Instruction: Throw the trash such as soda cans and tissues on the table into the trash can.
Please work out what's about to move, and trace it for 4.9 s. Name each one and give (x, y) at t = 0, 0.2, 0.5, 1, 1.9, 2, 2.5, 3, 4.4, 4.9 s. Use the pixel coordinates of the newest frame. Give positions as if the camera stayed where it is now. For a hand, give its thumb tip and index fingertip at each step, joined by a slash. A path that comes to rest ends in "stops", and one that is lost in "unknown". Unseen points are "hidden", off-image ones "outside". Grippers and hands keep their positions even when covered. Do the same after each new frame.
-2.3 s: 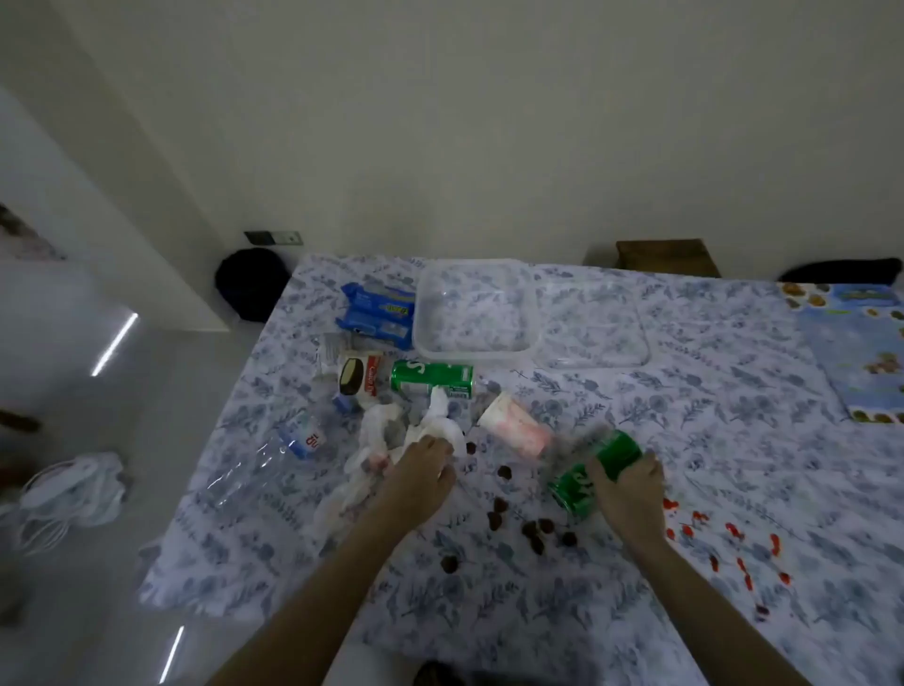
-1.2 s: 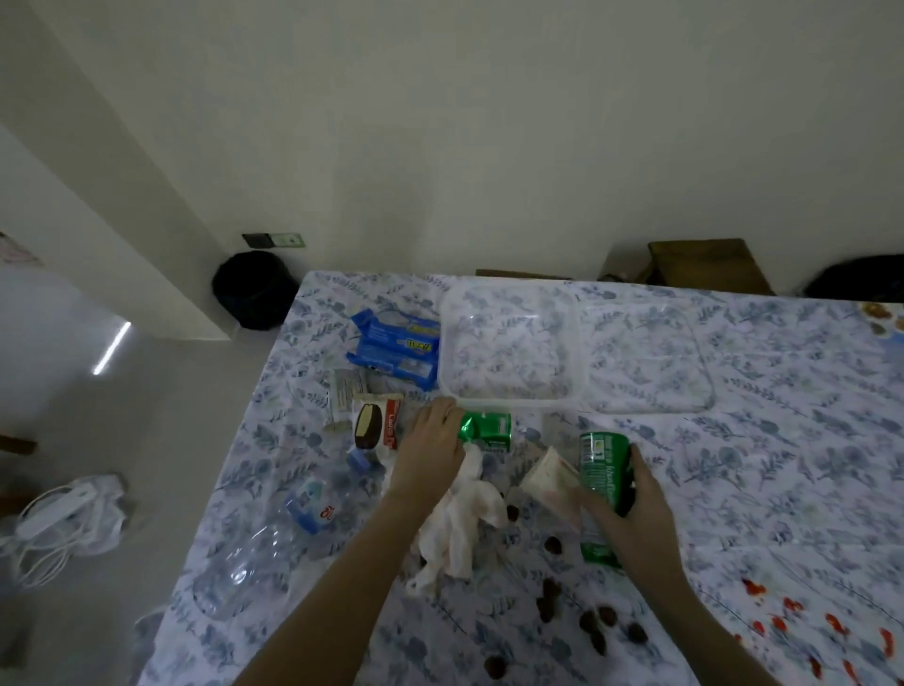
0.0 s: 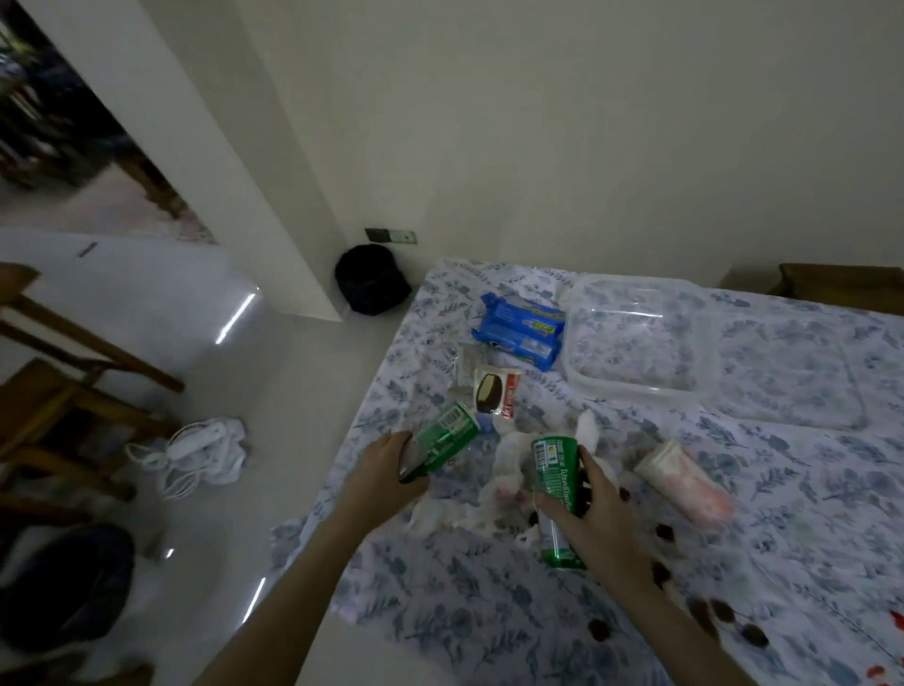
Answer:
green soda can: (559, 501) (551, 510) (556, 492) (487, 506) (468, 498) (459, 487) (315, 433) (332, 456) hidden hidden
green soda can: (439, 441) (422, 444) (448, 442) (460, 459) (443, 446) (420, 430) (283, 394) (313, 446) hidden hidden
clear plastic bottle: (432, 465) (432, 465) (429, 451) (424, 430) (378, 493) (358, 483) (233, 438) (279, 471) hidden hidden
left hand: (431, 475)/(417, 440) (419, 480)/(402, 458) (433, 484)/(421, 431) (440, 502)/(432, 422) (426, 486)/(419, 449) (409, 469)/(405, 440) (265, 425)/(294, 420) (303, 460)/(320, 460) (305, 408)/(316, 403) (381, 487)/(392, 479)
right hand: (536, 490)/(567, 442) (527, 499)/(556, 454) (536, 477)/(578, 444) (467, 485)/(528, 464) (455, 483)/(486, 455) (446, 473)/(474, 446) (303, 422)/(338, 398) (323, 443)/(358, 441) (298, 428)/(318, 419) (407, 536)/(435, 522)

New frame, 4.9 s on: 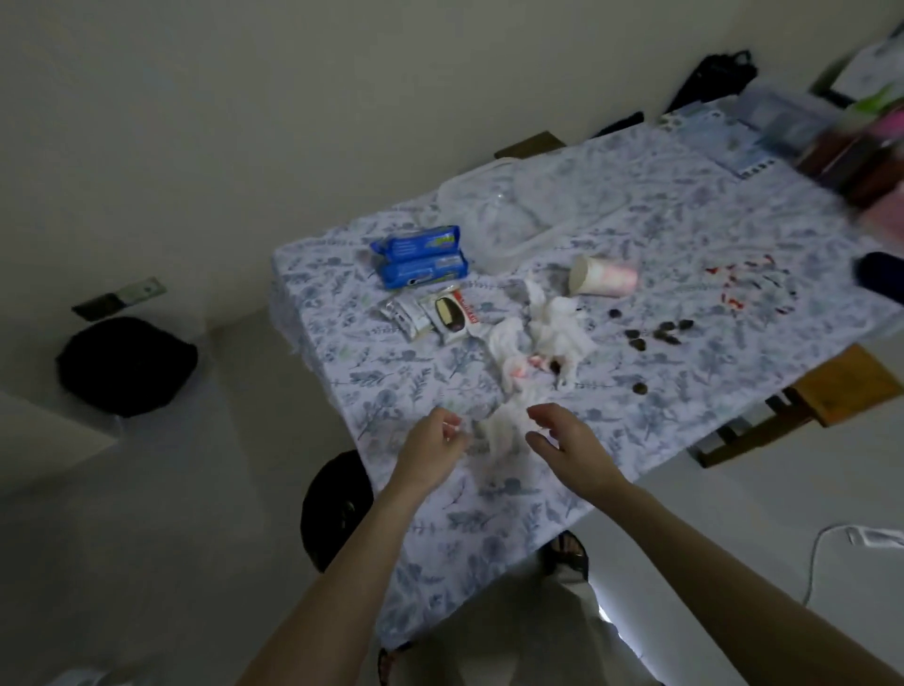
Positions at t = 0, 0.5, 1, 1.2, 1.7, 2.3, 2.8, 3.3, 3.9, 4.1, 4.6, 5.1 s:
crumpled white tissues: (537, 351) (537, 351) (537, 351) (544, 341) (539, 332) (523, 326) (520, 383) (502, 386) (510, 381) (492, 374) (507, 419) (490, 392)
pink and white paper cup: (603, 277) (603, 277) (598, 279) (590, 284) (580, 288) (586, 285) (551, 315) (564, 324) (568, 329) (553, 329) (539, 343) (540, 350)
left hand: (467, 428)/(459, 423) (539, 389)/(508, 350) (576, 350)/(514, 325) (600, 335)/(541, 299) (535, 308)/(522, 295) (524, 306)/(520, 297) (562, 401)/(519, 355) (533, 404)/(483, 358) (526, 374)/(515, 361) (491, 356)/(475, 337) (554, 442)/(492, 383) (493, 392)/(484, 390)
right hand: (528, 432)/(528, 410) (609, 330)/(599, 316) (612, 295)/(604, 269) (610, 300)/(601, 259) (594, 298)/(589, 260) (597, 298)/(595, 259) (563, 325)/(557, 286) (574, 338)/(571, 297) (576, 343)/(571, 302) (563, 344)/(558, 302) (550, 361)/(539, 321) (552, 369)/(533, 333)

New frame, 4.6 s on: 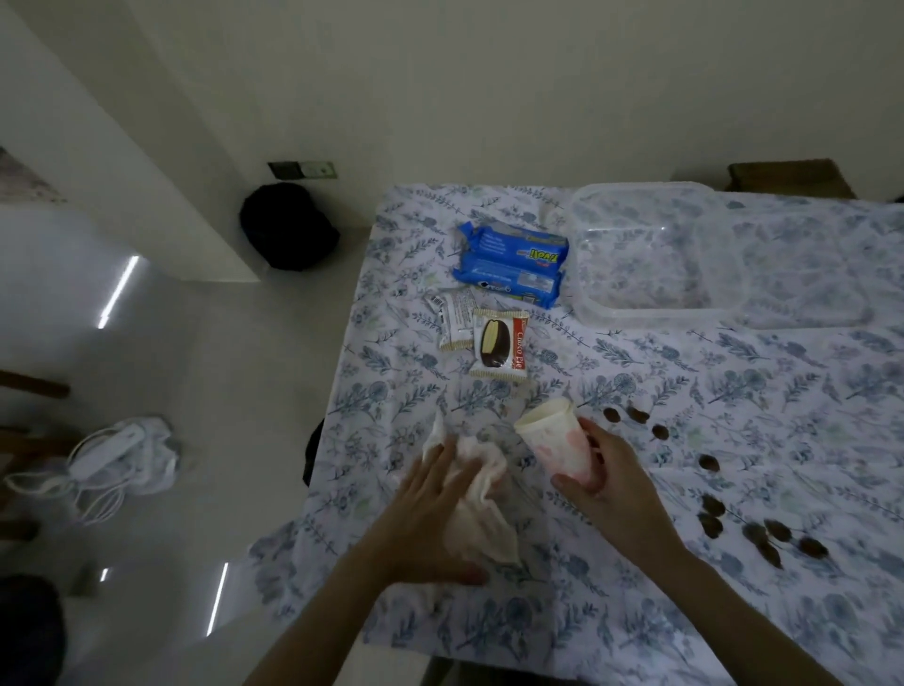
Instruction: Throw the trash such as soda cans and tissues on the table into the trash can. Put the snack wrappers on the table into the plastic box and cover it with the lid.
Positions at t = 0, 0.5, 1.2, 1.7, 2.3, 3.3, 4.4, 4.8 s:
crumpled white tissues: (476, 495) (482, 453) (401, 447) (241, 425) (293, 450) (276, 426) hidden hidden
pink and white paper cup: (559, 443) (549, 455) (483, 440) (269, 429) (306, 431) (294, 418) hidden hidden
left hand: (491, 566)/(475, 450) (473, 459)/(469, 449) (400, 450)/(408, 455) (250, 430)/(266, 419) (292, 459)/(297, 464) (273, 380)/(281, 385) (541, 548)/(540, 551) (648, 525)/(647, 527)
right hand: (552, 474)/(579, 416) (543, 487)/(562, 426) (475, 472)/(499, 419) (264, 458)/(303, 417) (298, 443)/(331, 429) (280, 375)/(307, 353) (611, 597)/(623, 562) (701, 579)/(711, 544)

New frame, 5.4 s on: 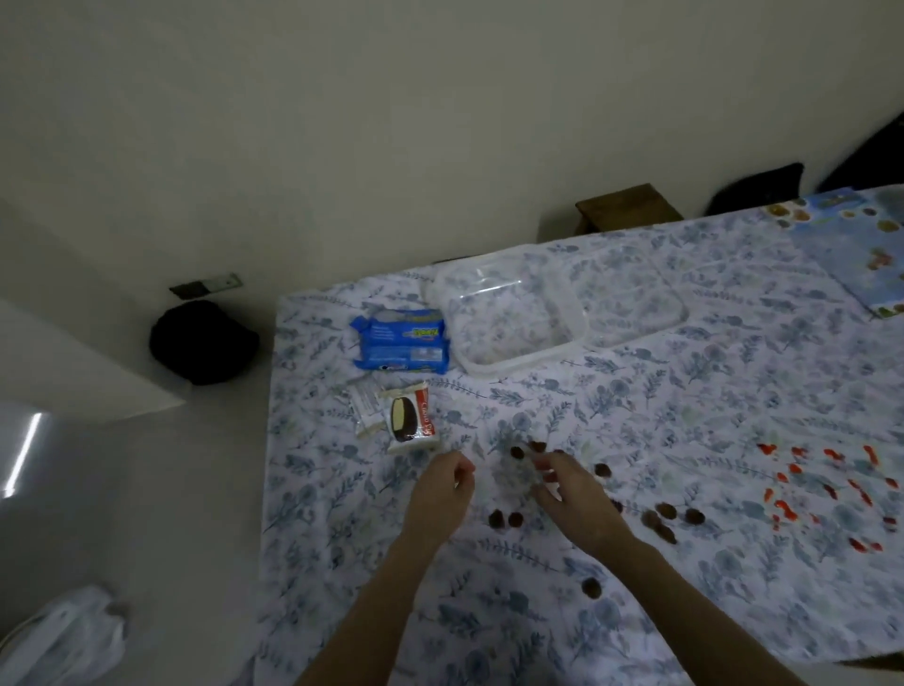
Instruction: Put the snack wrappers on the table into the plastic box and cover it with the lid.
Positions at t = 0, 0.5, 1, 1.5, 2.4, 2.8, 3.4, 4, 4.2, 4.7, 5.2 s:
chocolate cake snack wrapper: (408, 417) (408, 417) (405, 418) (407, 417) (502, 327) (503, 335) (505, 347) (505, 347) (505, 347) (505, 347) hidden
silver-white snack wrapper: (366, 406) (366, 406) (366, 406) (369, 407) (474, 329) (468, 333) stops
blue cookie packet: (403, 358) (403, 358) (403, 358) (403, 358) (403, 358) (403, 358) (408, 363) (392, 355) (403, 318) (492, 307) (499, 311)
blue cookie packet: (400, 330) (400, 330) (400, 330) (400, 330) (400, 330) (400, 330) (393, 325) (430, 274) (490, 270) (519, 320) (534, 315)
left hand: (470, 470)/(473, 474) (393, 484)/(397, 483) (356, 422)/(342, 405) (363, 417)/(354, 412) (478, 328)/(467, 322) (408, 337)/(406, 331) (382, 400)/(375, 360) (381, 361)/(381, 368) (398, 324)/(402, 331) (500, 307)/(485, 316) (535, 336)/(517, 313)
right hand: (533, 480)/(533, 456) (441, 451)/(436, 429) (394, 445)/(394, 396) (407, 428)/(390, 395) (507, 327)/(505, 304) (465, 320)/(460, 309) (418, 336)/(409, 304) (436, 289)/(427, 283) (495, 282)/(487, 273) (526, 315)/(518, 316) (608, 379)/(606, 345)

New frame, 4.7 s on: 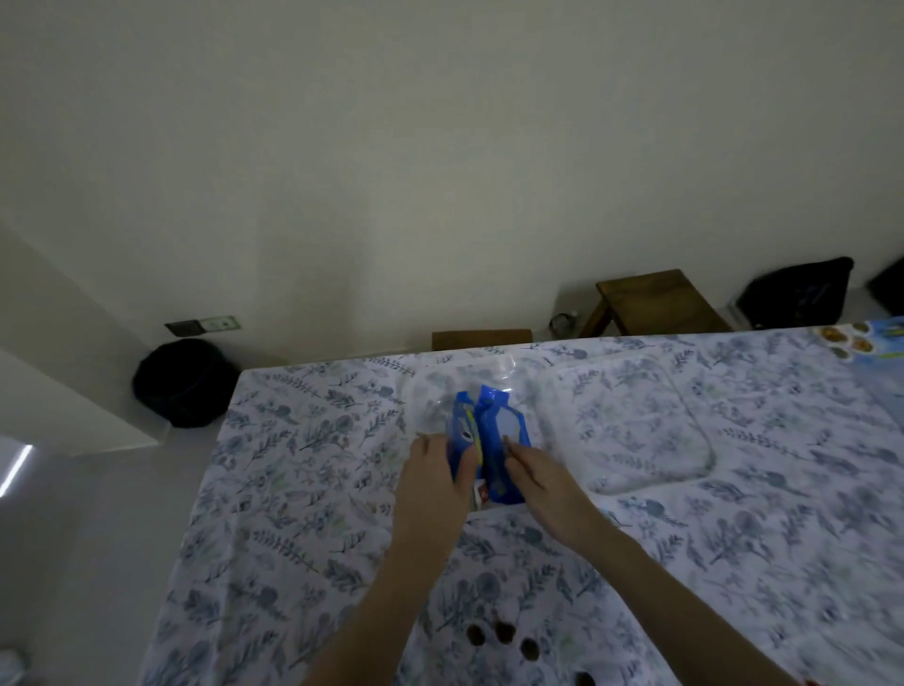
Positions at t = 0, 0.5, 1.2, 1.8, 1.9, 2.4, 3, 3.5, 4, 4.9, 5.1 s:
blue cookie packet: (503, 443) (522, 424) stops
clear plastic lid: (631, 423) (631, 423) (669, 366) (490, 405) (485, 417) (493, 426) (489, 425) (488, 429) (488, 429) (488, 425) (485, 415)
left hand: (469, 446)/(453, 449) (514, 483)/(497, 442) (486, 511)/(480, 486) (441, 440)/(403, 416) (433, 448)/(396, 423) (438, 460)/(410, 441) (447, 430)/(431, 391) (433, 437)/(422, 393) (447, 412)/(419, 375) (472, 461)/(449, 425) (473, 446)/(447, 414)
right hand: (504, 457)/(498, 448) (606, 537)/(608, 492) (717, 365)/(706, 367) (584, 443)/(574, 450) (581, 452)/(565, 461) (564, 474)/(591, 490) (515, 440)/(563, 392) (512, 443)/(557, 394) (502, 431)/(547, 383) (530, 465)/(560, 419) (527, 450)/(555, 406)

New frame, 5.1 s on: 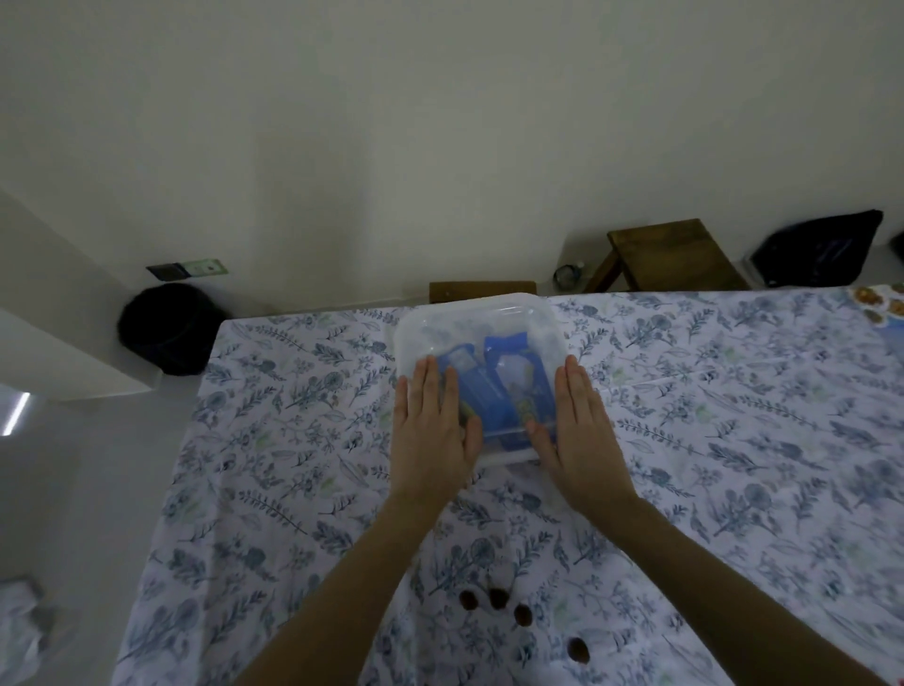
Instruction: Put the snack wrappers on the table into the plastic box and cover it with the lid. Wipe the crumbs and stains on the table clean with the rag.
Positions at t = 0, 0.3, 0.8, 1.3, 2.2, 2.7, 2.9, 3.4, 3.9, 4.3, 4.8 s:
clear plastic lid: (484, 376) (479, 366) (481, 357) stops
brown crumbs: (521, 614) (521, 614) (521, 614) (521, 614) (521, 614) (521, 614) (521, 614) (521, 614) (521, 614) outside outside
left hand: (471, 411)/(444, 375) (446, 401)/(410, 362) (445, 394)/(410, 357) (577, 562)/(577, 550) outside outside outside outside/(582, 678) outside/(338, 684) outside/(326, 683) outside/(326, 683)
right hand: (530, 417)/(563, 369) (515, 414)/(567, 356) (512, 410)/(569, 347) (710, 613)/(687, 588) outside outside outside outside/(759, 655) outside/(682, 637) outside/(633, 657) (570, 675)/(580, 624)

